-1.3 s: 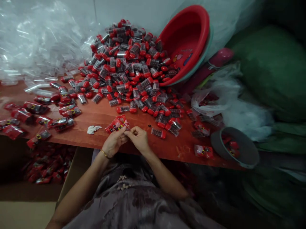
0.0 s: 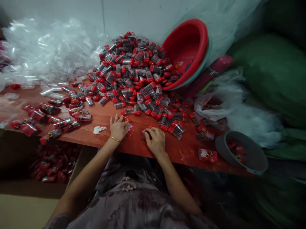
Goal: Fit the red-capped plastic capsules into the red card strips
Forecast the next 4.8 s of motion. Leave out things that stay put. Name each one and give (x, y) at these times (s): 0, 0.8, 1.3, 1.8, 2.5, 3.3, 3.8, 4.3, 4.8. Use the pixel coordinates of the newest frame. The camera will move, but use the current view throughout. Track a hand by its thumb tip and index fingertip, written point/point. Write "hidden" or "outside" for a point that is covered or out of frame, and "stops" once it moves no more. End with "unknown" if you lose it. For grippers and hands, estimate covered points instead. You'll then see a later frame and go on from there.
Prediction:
red-capped plastic capsule: (147, 135) (149, 130) (146, 130) (155, 128) (143, 139) (133, 134) (121, 125) hidden hidden
red printed card sleeve: (128, 127) (133, 131) (134, 129) (131, 130) (135, 131) (128, 130) (118, 128) (93, 107) (93, 107)
red-capped plastic capsule: hidden hidden hidden hidden hidden hidden hidden (136, 118) (144, 126)
left hand: (129, 123)/(129, 122) (134, 128)/(131, 129) (135, 125)/(132, 128) (130, 124)/(131, 129) (139, 131)/(137, 131) (133, 128)/(133, 127) (118, 121)/(120, 122) (106, 126)/(103, 124) (120, 123)/(120, 119)
right hand: (146, 132)/(146, 130) (137, 130)/(133, 130) (143, 128)/(151, 133) (154, 130)/(153, 126) (148, 139)/(143, 140) (137, 136)/(138, 136) (123, 122)/(126, 124) (136, 120)/(134, 115) (144, 129)/(143, 122)

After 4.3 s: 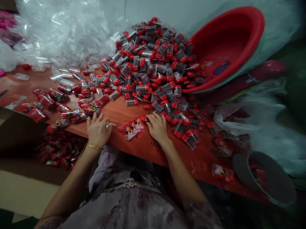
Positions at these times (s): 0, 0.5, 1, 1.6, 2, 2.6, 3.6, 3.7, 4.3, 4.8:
red-capped plastic capsule: (148, 119) (156, 129) (157, 130) (159, 130) (157, 129) (154, 147) (148, 135) (148, 135) hidden hidden
red printed card sleeve: hidden hidden (137, 128) (143, 130) (139, 132) (145, 136) (144, 129) (144, 130) (108, 111) (97, 104)
red-capped plastic capsule: hidden hidden hidden hidden hidden (170, 127) (170, 127) (170, 127) (165, 125) (159, 134)
left hand: (115, 123)/(113, 120) (132, 122)/(131, 117) (137, 122)/(139, 121) (144, 130)/(141, 130) (138, 124)/(135, 126) (143, 129)/(141, 131) (151, 133)/(148, 131) (149, 131)/(147, 132) (106, 106)/(110, 109) (140, 125)/(142, 123)
right hand: (148, 121)/(146, 115) (155, 131)/(154, 124) (155, 131)/(157, 124) (146, 129)/(144, 137) (155, 129)/(157, 126) (160, 148)/(157, 145) (152, 136)/(150, 133) (151, 135)/(149, 133) (156, 126)/(159, 122) (159, 135)/(158, 129)

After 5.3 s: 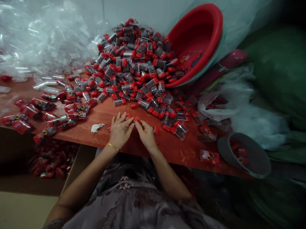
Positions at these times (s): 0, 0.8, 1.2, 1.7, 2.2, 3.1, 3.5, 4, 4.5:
red-capped plastic capsule: (153, 130) (148, 135) (148, 135) (153, 131) (149, 137) (144, 141) (138, 138) (133, 133) hidden
red printed card sleeve: (131, 123) (130, 127) (131, 129) (131, 132) (128, 132) (133, 132) (129, 131) (129, 129) (73, 109)
left hand: (133, 124)/(133, 117) (129, 124)/(127, 126) (130, 126)/(129, 128) (130, 129)/(129, 129) (127, 128)/(127, 130) (137, 132)/(135, 130) (136, 130)/(133, 131) (137, 132)/(135, 132) (79, 108)/(83, 109)
right hand: (137, 123)/(134, 123) (147, 137)/(146, 131) (148, 137)/(152, 125) (153, 134)/(154, 127) (150, 140)/(148, 133) (141, 145)/(144, 136) (134, 139)/(137, 133) (136, 135)/(137, 135) (149, 127)/(153, 123)

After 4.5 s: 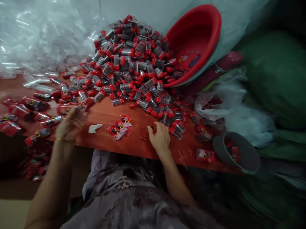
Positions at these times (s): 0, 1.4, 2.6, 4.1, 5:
red-capped plastic capsule: hidden hidden (164, 120) (144, 137) (133, 135)
red printed card sleeve: hidden (128, 125) (131, 126) (134, 131) (128, 130)
left hand: (75, 108)/(79, 109) (127, 121)/(128, 118) (133, 122)/(129, 126) (140, 133)/(137, 130) (136, 133)/(135, 136)
right hand: (148, 127)/(152, 123) (140, 124)/(138, 122) (164, 122)/(165, 121) (146, 137)/(144, 136) (134, 136)/(137, 137)

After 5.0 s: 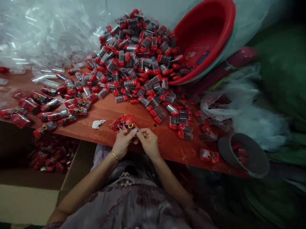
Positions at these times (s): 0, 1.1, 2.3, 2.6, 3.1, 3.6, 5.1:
red-capped plastic capsule: hidden (150, 127) hidden hidden (145, 118) (147, 119) (148, 136)
red printed card sleeve: hidden hidden hidden hidden (131, 122) (125, 124) (135, 129)
red printed card sleeve: hidden hidden (130, 116) (135, 113) (131, 109) stops
left hand: (139, 130)/(137, 133) (130, 122)/(132, 121) (127, 121)/(126, 117) (129, 115)/(128, 108) (132, 119)/(132, 121) (127, 115)/(124, 119) (135, 122)/(133, 124)
right hand: (137, 132)/(139, 134) (149, 127)/(152, 122) (133, 114)/(132, 113) (140, 111)/(137, 112) (134, 121)/(132, 124) (142, 120)/(150, 112) (147, 142)/(142, 135)

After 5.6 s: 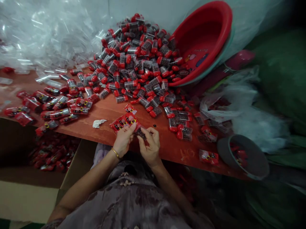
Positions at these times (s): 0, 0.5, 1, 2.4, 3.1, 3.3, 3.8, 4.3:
red-capped plastic capsule: (141, 132) (138, 133) (154, 130) hidden hidden hidden hidden hidden
red printed card sleeve: (133, 127) (132, 125) (146, 124) hidden hidden hidden hidden hidden
left hand: (137, 123)/(135, 129) (138, 124)/(138, 127) (156, 131)/(153, 136) (99, 109)/(98, 102) (91, 104)/(89, 99) (87, 105)/(85, 99) (85, 105)/(83, 101) (95, 107)/(91, 98)
right hand: (141, 137)/(141, 127) (139, 137)/(137, 129) (152, 134)/(148, 136) (100, 99)/(99, 96) (77, 94)/(67, 85) (78, 93)/(74, 85) (105, 96)/(103, 93) (125, 98)/(121, 96)

